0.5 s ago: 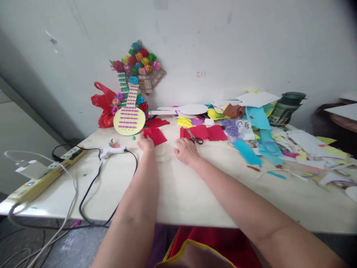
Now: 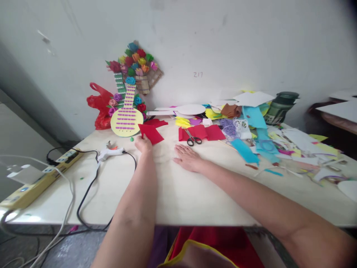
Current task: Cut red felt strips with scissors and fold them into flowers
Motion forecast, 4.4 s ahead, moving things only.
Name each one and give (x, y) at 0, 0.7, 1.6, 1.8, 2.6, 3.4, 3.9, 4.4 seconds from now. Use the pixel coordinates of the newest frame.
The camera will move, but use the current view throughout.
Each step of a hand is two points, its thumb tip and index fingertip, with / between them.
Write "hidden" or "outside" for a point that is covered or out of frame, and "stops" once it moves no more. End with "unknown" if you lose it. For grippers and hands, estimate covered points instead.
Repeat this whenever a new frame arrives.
black-handled scissors: (192, 139) (192, 139) (192, 139) (192, 139) (194, 140) (193, 138) (193, 137) (210, 128)
red felt piece with notched edge: (151, 133) (149, 130) (152, 127) (161, 126) (186, 138) stops
long red felt strip: (202, 132) (203, 132) (202, 132) (202, 132) (210, 131) stops
left hand: (144, 135)/(146, 136) (145, 134)/(148, 138) (145, 128)/(146, 128) (154, 125)/(156, 128) (184, 133)/(183, 137) (182, 140)/(180, 140) (179, 143)/(180, 142) (178, 143)/(178, 142)
right hand: (173, 158)/(175, 148) (185, 137)/(185, 140) (217, 133)/(211, 135) (213, 130)/(209, 132) (194, 140)/(194, 138) (197, 141)/(196, 137) (198, 139)/(196, 136) (214, 132)/(212, 129)

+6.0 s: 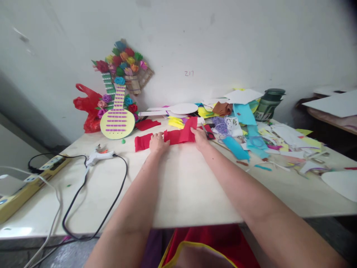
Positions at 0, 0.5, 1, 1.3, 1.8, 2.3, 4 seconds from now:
red felt piece with notched edge: (189, 130) (188, 133) (187, 136) (187, 136) (186, 136) (187, 136) (175, 135)
small red felt rectangle: (143, 142) (145, 144) (144, 142) (143, 142) (146, 141) hidden (136, 144)
long red felt strip: (177, 137) (177, 137) (174, 141) (173, 141) (174, 141) (174, 141) (189, 135)
left hand: (169, 141)/(164, 134) (162, 143)/(161, 133) (160, 139)/(158, 132) (160, 139)/(155, 136) (140, 143)/(134, 143) unknown
right hand: (191, 128)/(190, 129) (191, 131)/(190, 132) (191, 134)/(191, 136) (191, 134)/(190, 137) (191, 134)/(189, 137) (191, 134)/(189, 136) (176, 132)/(176, 132)

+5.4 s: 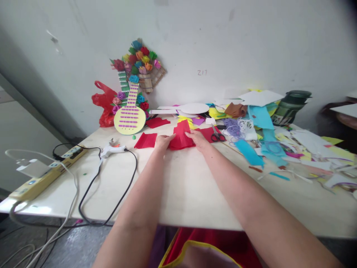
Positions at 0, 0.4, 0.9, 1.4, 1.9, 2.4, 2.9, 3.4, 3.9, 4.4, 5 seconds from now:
left hand: (176, 136)/(171, 139) (174, 139)/(170, 140) (174, 140)/(169, 134) (172, 142)/(170, 130) (171, 142)/(169, 131) (172, 140)/(167, 131) (169, 139)/(165, 132) (168, 139)/(165, 132) (168, 136)/(165, 131) (169, 139)/(164, 132) (169, 140)/(165, 131)
right hand: (184, 133)/(183, 130) (185, 134)/(185, 134) (186, 133)/(186, 134) (192, 134)/(194, 124) (176, 147)/(171, 138) (178, 145)/(171, 140) (176, 141)/(170, 140) (175, 143)/(169, 143) (175, 145)/(168, 145) (171, 146)/(168, 144) (171, 146)/(168, 140)

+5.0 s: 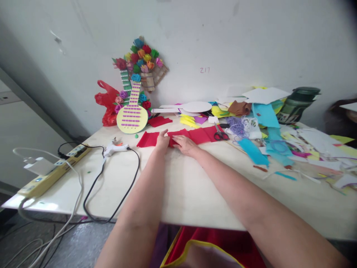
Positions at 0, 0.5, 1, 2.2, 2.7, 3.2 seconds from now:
right hand: (174, 145)/(171, 138) (173, 145)/(173, 137) (173, 142)/(177, 136) stops

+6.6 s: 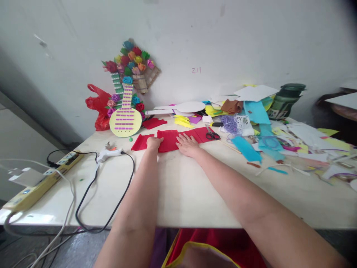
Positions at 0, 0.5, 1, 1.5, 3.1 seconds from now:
red felt piece with notched edge: (168, 140) (168, 140) (168, 140) hidden (177, 133)

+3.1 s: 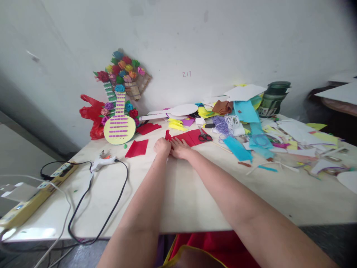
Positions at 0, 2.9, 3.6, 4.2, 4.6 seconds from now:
red felt piece with notched edge: (170, 137) (163, 142) (169, 123) (163, 146) (162, 147)
long red felt strip: (190, 138) (190, 138) (186, 139) (182, 140) (182, 140)
left hand: (169, 141)/(166, 142) (159, 143)/(155, 146) unknown
right hand: (168, 148)/(170, 141) (173, 141)/(174, 143) (178, 129)/(178, 130) (173, 147)/(168, 148) (171, 144)/(167, 144)

